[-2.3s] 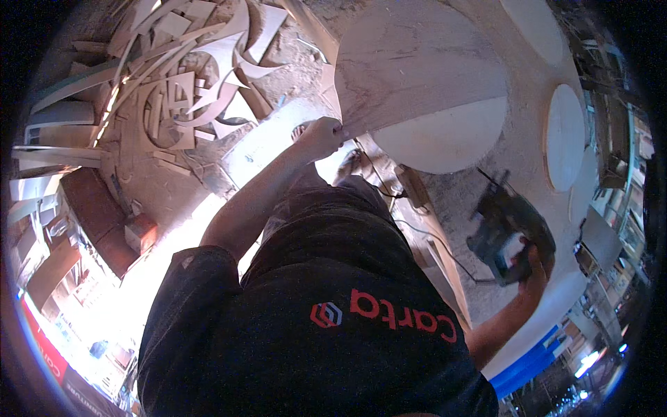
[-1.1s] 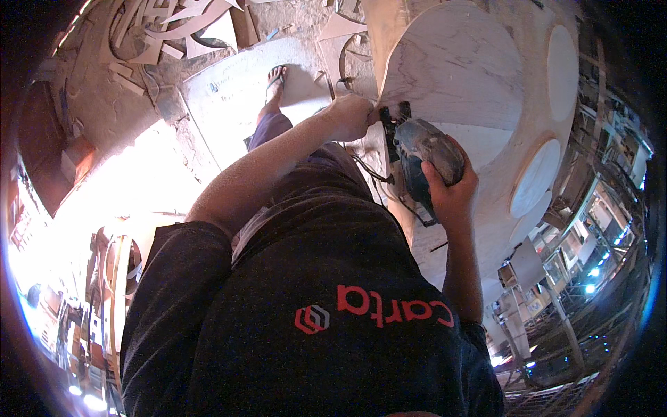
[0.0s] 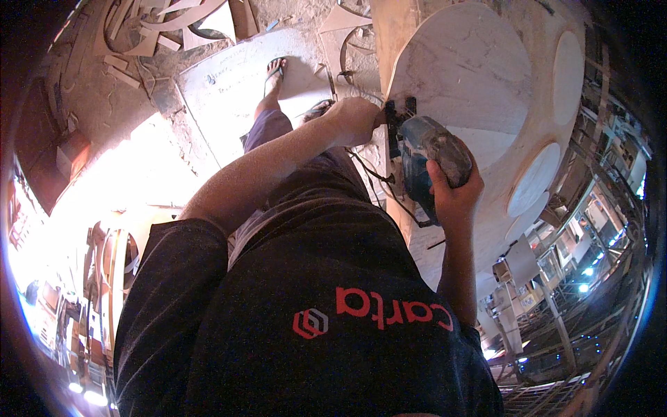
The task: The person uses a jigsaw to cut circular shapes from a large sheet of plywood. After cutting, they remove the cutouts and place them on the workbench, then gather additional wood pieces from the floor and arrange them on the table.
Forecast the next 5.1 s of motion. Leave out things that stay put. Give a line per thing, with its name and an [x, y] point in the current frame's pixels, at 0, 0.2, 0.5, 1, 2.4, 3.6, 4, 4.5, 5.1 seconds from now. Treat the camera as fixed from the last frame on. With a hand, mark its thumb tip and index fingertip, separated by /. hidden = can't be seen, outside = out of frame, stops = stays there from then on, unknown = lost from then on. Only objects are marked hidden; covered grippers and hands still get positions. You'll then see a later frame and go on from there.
blue-grey corded jigsaw: [427, 158] [428, 157] [425, 156] [427, 153] [428, 146] [431, 135] [433, 130] [435, 125] [439, 116]
right hand: [431, 163]/[451, 144] [428, 161]/[447, 142] [430, 161]/[448, 143] [430, 159]/[449, 141] [430, 152]/[451, 134] [432, 141]/[455, 125] [435, 135]/[456, 122] [439, 128]/[460, 118] [445, 117]/[463, 109]

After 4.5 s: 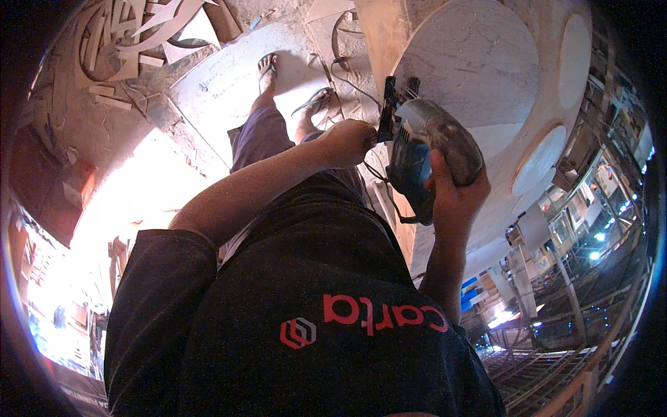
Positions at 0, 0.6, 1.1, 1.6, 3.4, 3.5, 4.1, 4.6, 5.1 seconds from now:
blue-grey corded jigsaw: [429, 148] [433, 141] [429, 136] [432, 140] [428, 174] [428, 174] [429, 167] stops
rounded plywood piece with one straight edge: [467, 65] [470, 61] [471, 63] [473, 79] [459, 87] stops
left hand: [370, 144]/[371, 142] [369, 145]/[375, 140] [378, 141]/[373, 136] [385, 124]/[374, 126] [398, 169]/[395, 163] stops
right hand: [433, 154]/[455, 137] [438, 145]/[458, 129] [435, 134]/[457, 116] [443, 122]/[453, 105] [434, 181]/[451, 158] [434, 181]/[451, 159] [436, 171]/[449, 156] [438, 165]/[447, 158] [439, 163]/[449, 155]

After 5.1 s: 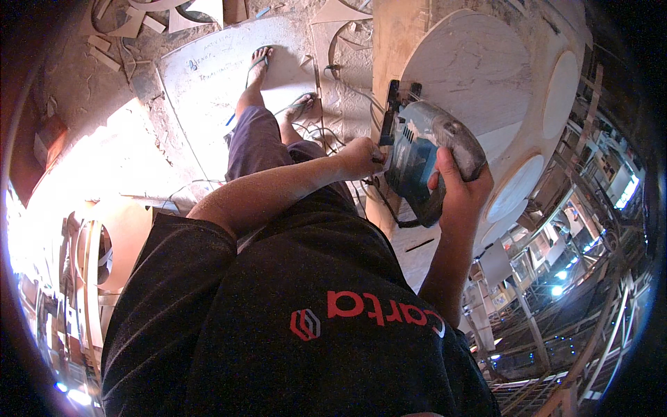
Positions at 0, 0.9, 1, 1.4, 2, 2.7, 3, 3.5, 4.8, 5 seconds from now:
blue-grey corded jigsaw: [429, 152] [428, 146] [428, 146] [431, 147] [432, 150] [427, 139] [418, 115] [412, 122] [411, 177] [409, 177]
rounded plywood piece with one straight edge: [467, 78] [467, 76] [468, 76] [467, 74] [466, 74] [499, 99] [505, 112] [494, 116] [459, 103] [450, 95]
left hand: [381, 168]/[377, 167] [378, 168]/[376, 168] [378, 168]/[377, 167] [389, 155]/[387, 151] [387, 159]/[384, 158] [307, 49]/[305, 50] [401, 8]/[377, 15] [405, 1]/[388, 9] [396, 53]/[376, 55] [418, 41]/[397, 42]
right hand: [442, 150]/[450, 147] [447, 140]/[452, 140] [446, 139]/[451, 136] [451, 139]/[455, 135] [451, 145]/[453, 140] [421, 136]/[436, 118] [404, 122]/[427, 108] [395, 120]/[420, 107] [404, 197]/[426, 164] [405, 197]/[427, 165]

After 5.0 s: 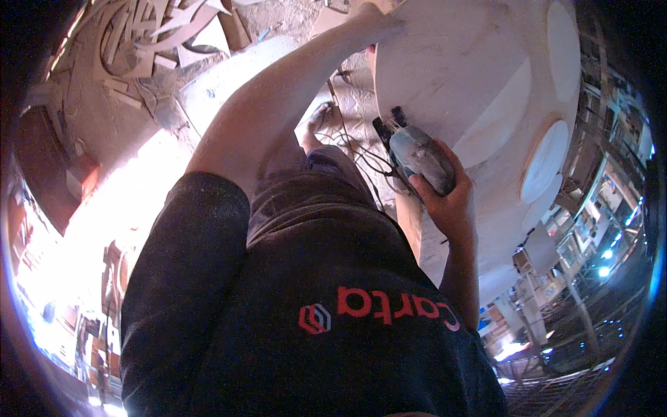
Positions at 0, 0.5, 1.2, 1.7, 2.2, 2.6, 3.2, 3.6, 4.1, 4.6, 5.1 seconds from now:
blue-grey corded jigsaw: [417, 157] [421, 159] [423, 158] [422, 155] [421, 152] [420, 149] [421, 145] [422, 142] [418, 140] [420, 141] [408, 139]
rounded plywood piece with one straight edge: [443, 69] [445, 63] [445, 58] [444, 56] [446, 55] [445, 56] [449, 55] [450, 55] [454, 58] [443, 57] [448, 65]
left hand: [404, 26]/[386, 33] [414, 24]/[389, 33] [415, 23]/[391, 30] [416, 24]/[391, 29] [417, 24]/[393, 28] [419, 27]/[394, 32] [425, 31]/[397, 38] [425, 33]/[397, 40] [423, 34]/[396, 40] [406, 35]/[384, 46] [397, 44]/[372, 51]
right hand: [416, 178]/[434, 142] [422, 173]/[441, 142] [425, 166]/[441, 139] [424, 162]/[437, 137] [423, 155]/[437, 134] [422, 151]/[437, 134] [422, 146]/[437, 129] [423, 143]/[439, 127] [418, 135]/[433, 122] [424, 145]/[434, 126] [401, 153]/[419, 127]

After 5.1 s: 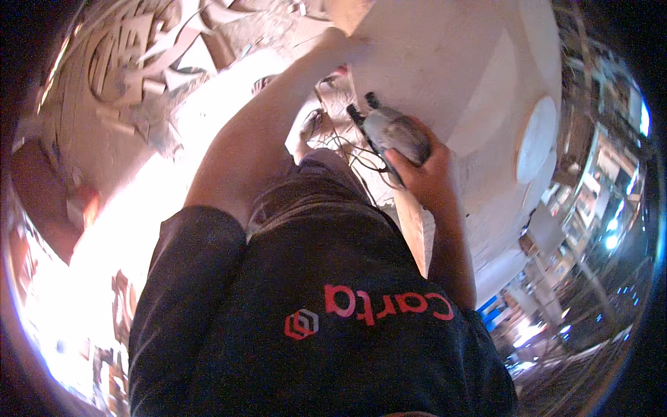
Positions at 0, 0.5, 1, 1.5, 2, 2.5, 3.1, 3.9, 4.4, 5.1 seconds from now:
blue-grey corded jigsaw: [393, 136] [387, 140] [398, 137] [409, 133] [413, 135] [412, 134] [411, 129] [409, 123] [408, 117] [408, 114]
rounded plywood piece with one straight edge: [422, 57] [407, 56] [397, 52] [420, 47] [421, 45] [423, 47] [422, 44] stops
left hand: [372, 44]/[349, 54] [352, 11]/[340, 23] [336, 13]/[341, 21] [376, 19]/[359, 23] [384, 21]/[360, 19] [388, 20]/[362, 19] [386, 19]/[364, 18] [388, 24]/[366, 21] [393, 27]/[369, 20] [389, 28]/[364, 30]
right hand: [388, 149]/[403, 122] [375, 150]/[391, 125] [391, 153]/[404, 123] [414, 144]/[425, 112] [419, 147]/[431, 114] [416, 138]/[427, 112] [413, 131]/[423, 109] [411, 125]/[423, 105] [408, 118]/[422, 99] [410, 113]/[420, 96]

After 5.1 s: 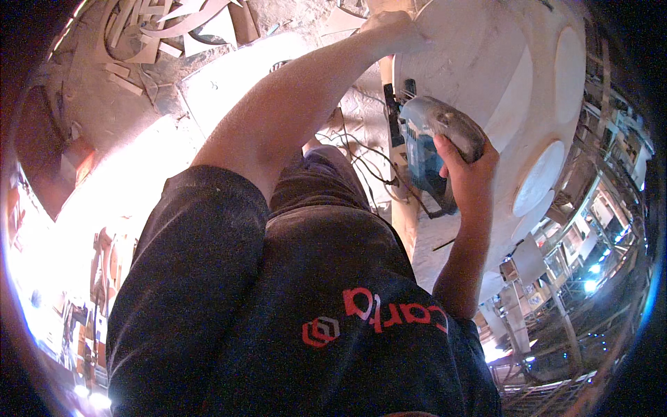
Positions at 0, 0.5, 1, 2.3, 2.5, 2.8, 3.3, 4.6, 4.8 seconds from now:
blue-grey corded jigsaw: [434, 140] [429, 157] [426, 159] [425, 154] [426, 153] [425, 149] [425, 143] [427, 143] [426, 133]
left hand: [431, 47]/[404, 41] [417, 67]/[387, 62] [424, 37]/[406, 28] [430, 37]/[406, 23] [434, 38]/[408, 23] [431, 40]/[407, 21] [438, 48]/[413, 31] [440, 58]/[413, 42] [439, 53]/[412, 37]
right hand: [437, 140]/[449, 125] [431, 165]/[445, 139] [428, 166]/[443, 140] [426, 155]/[442, 135] [426, 154]/[442, 136] [427, 149]/[443, 132] [425, 146]/[442, 128] [430, 139]/[445, 128] [428, 130]/[442, 119]

